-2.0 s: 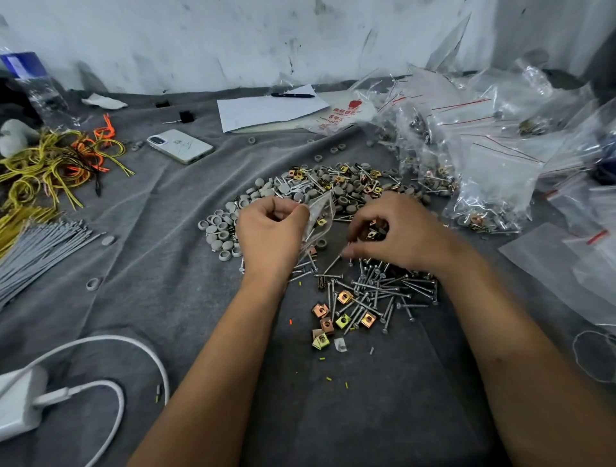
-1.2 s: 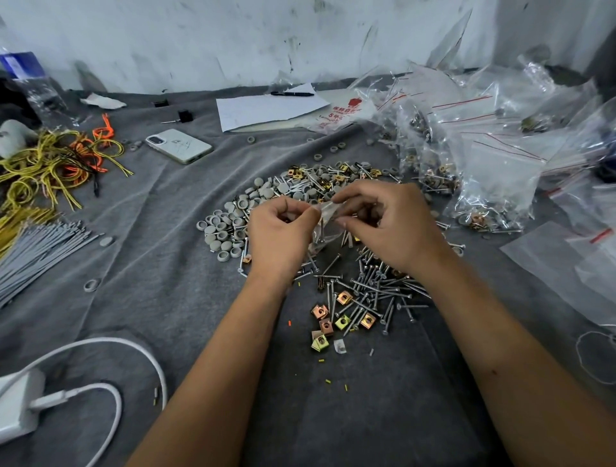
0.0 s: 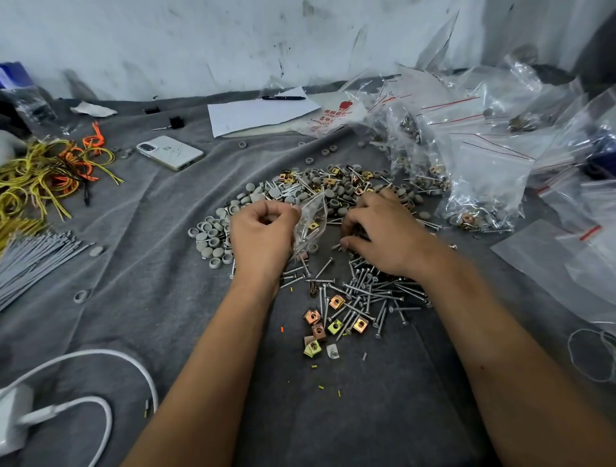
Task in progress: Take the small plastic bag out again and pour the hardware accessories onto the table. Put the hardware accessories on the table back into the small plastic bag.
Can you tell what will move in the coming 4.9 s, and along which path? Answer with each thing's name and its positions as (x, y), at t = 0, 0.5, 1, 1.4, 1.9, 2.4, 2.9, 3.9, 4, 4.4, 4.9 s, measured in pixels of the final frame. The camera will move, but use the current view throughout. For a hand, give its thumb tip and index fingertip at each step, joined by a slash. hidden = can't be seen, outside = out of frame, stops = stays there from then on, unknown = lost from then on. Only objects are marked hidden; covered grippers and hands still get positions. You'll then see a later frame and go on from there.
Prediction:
small clear zip bag: (308, 225) (319, 229) (313, 227) (310, 223) (311, 221) (306, 219) (316, 229) (313, 222) (315, 223) (291, 206) (277, 206)
left hand: (295, 212)/(298, 215) (307, 215)/(306, 220) (304, 208)/(305, 216) (300, 205)/(301, 214) (293, 207)/(294, 214) (289, 207)/(292, 216) (306, 207)/(308, 218) (299, 204)/(300, 213) (302, 204)/(305, 214) (272, 197)/(277, 204) (258, 194)/(264, 202)
right hand: (337, 240)/(341, 229) (340, 209)/(339, 203) (325, 240)/(321, 234) (319, 243)/(314, 239) (337, 236)/(336, 226) (326, 235)/(335, 238) (330, 225)/(325, 200) (330, 218)/(330, 211) (326, 229)/(322, 217) (342, 204)/(341, 197) (320, 238)/(322, 219)

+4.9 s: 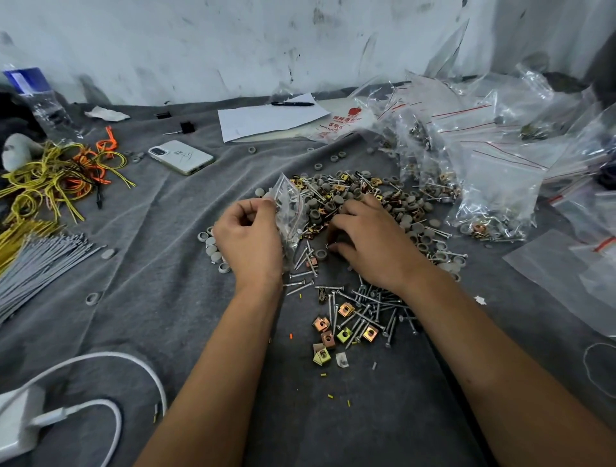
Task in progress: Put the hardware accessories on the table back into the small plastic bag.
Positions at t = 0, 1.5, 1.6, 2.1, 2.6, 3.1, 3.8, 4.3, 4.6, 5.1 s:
small clear zip bag: (288, 212) (277, 210) (277, 210) (288, 210) (308, 213) (303, 212) (319, 221) (317, 218) (325, 225) (321, 229)
left hand: (269, 200)/(275, 208) (255, 201)/(258, 209) (256, 200)/(261, 208) (268, 198)/(273, 207) (288, 202)/(292, 211) (284, 198)/(287, 210) (306, 206)/(307, 217) (295, 207)/(298, 215) (305, 210)/(307, 219) (304, 215)/(307, 222)
right hand: (329, 244)/(331, 225) (318, 238)/(303, 218) (316, 240)/(307, 221) (347, 224)/(339, 216) (345, 217)/(342, 211) (326, 247)/(320, 229) (335, 211)/(334, 198) (349, 257)/(357, 248) (348, 234)/(348, 226) (345, 207)/(344, 194)

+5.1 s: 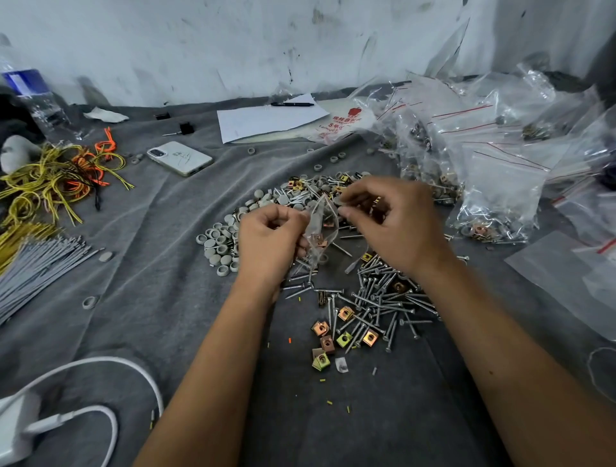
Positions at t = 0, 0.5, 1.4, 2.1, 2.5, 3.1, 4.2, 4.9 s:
small clear zip bag: (321, 231) (314, 225) (323, 230) (322, 235) (328, 230) (332, 237) (283, 224) (345, 248)
left hand: (303, 217)/(306, 224) (294, 218)/(300, 225) (305, 222)/(311, 230) (306, 220)/(312, 231) (311, 222)/(313, 233) (319, 230)/(317, 241) (261, 212)/(275, 215) (372, 272)/(329, 248)
right hand: (344, 209)/(343, 196) (362, 237)/(374, 228) (355, 194)/(352, 195) (339, 225)/(333, 216) (347, 202)/(343, 195) (354, 202)/(347, 198) (332, 228)/(330, 211) (348, 219)/(347, 217)

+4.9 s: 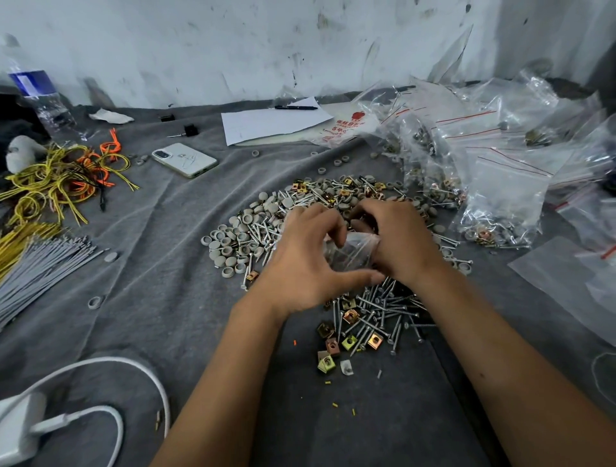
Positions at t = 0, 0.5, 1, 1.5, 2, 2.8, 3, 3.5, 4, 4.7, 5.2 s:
small clear zip bag: (350, 251) (317, 235) (289, 230) (309, 225) (317, 217) (310, 216) (311, 216) (305, 211) (322, 233) (275, 189) (258, 198)
left hand: (378, 275)/(335, 250) (307, 226)/(317, 238) (285, 213)/(303, 210) (280, 215)/(287, 210) (297, 207)/(291, 200) (254, 181)/(289, 187) (286, 211)/(287, 203) (300, 213)/(295, 205) (322, 241)/(329, 235) (249, 171)/(244, 166) (230, 185)/(233, 187)
right hand: (353, 222)/(351, 220) (342, 226)/(341, 228) (326, 226)/(317, 202) (339, 225)/(338, 227) (343, 221)/(344, 226) (339, 227)/(340, 228) (348, 222)/(357, 220) (348, 311)/(342, 301) (338, 226)/(339, 214) (377, 219)/(372, 203) (360, 227)/(366, 219)

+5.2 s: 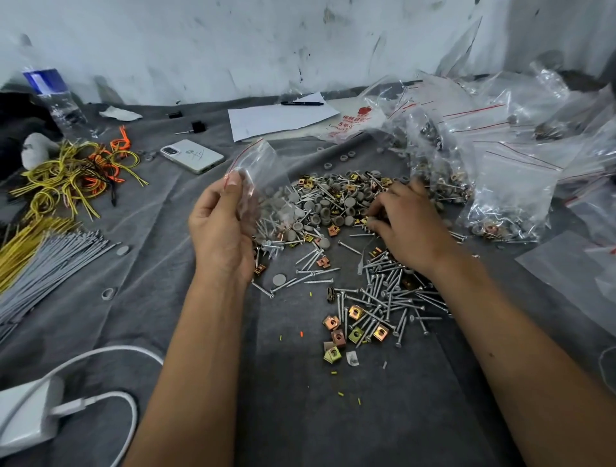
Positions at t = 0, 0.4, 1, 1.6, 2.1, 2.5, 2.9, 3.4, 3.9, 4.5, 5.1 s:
small clear zip bag: (265, 193) (249, 186) (337, 247) (334, 249) (341, 257) (336, 249) (340, 232) (358, 244) (361, 242) stops
left hand: (238, 180)/(240, 181) (206, 167)/(222, 183) (324, 219)/(339, 234) (328, 224)/(313, 230) (338, 248)/(334, 240) (325, 230)/(328, 233) (320, 225)/(323, 228) (343, 236)/(343, 234) (347, 235)/(348, 230) (347, 235)/(347, 230) (354, 228)/(354, 228)
right hand: (366, 221)/(372, 214) (368, 212)/(364, 202) (349, 238)/(346, 226) (349, 243)/(349, 235) (349, 250)/(345, 243) (349, 246)/(344, 241) (384, 189)/(376, 182) (405, 273)/(403, 254) (374, 229)/(377, 219) (398, 260)/(400, 250) (389, 251)/(397, 245)

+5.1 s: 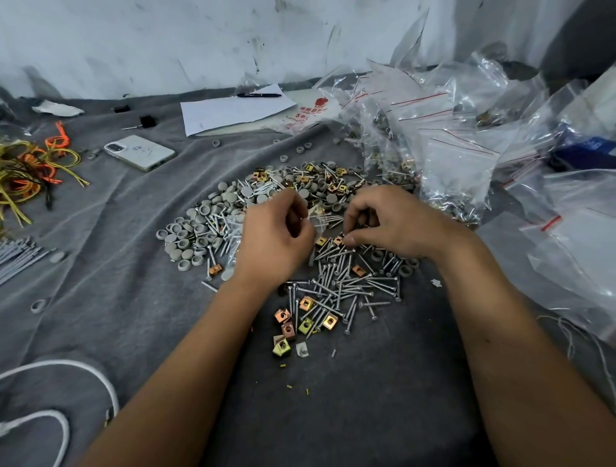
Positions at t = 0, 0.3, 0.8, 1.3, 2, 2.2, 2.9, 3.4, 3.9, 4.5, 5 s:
small clear zip bag: (316, 231) (312, 225) (311, 218) (304, 209) (313, 221) (310, 221) (291, 204) (299, 209) (305, 212) (296, 210) (311, 197)
left hand: (305, 220)/(304, 219) (298, 218)/(302, 210) (293, 214)/(298, 207) (285, 206)/(289, 202) (297, 213)/(303, 211) (295, 212)/(300, 207) (269, 199)/(273, 189) (277, 203)/(282, 197) (283, 206)/(287, 200) (281, 185)/(280, 178) (280, 175)/(299, 196)
right hand: (341, 241)/(347, 234) (319, 215)/(325, 207) (342, 196)/(341, 191) (348, 239)/(354, 223) (323, 211)/(330, 198) (319, 224)/(316, 214) (352, 209)/(354, 205) (338, 225)/(338, 220) (325, 199)/(326, 190) (320, 181)/(296, 183) (324, 191)/(325, 192)

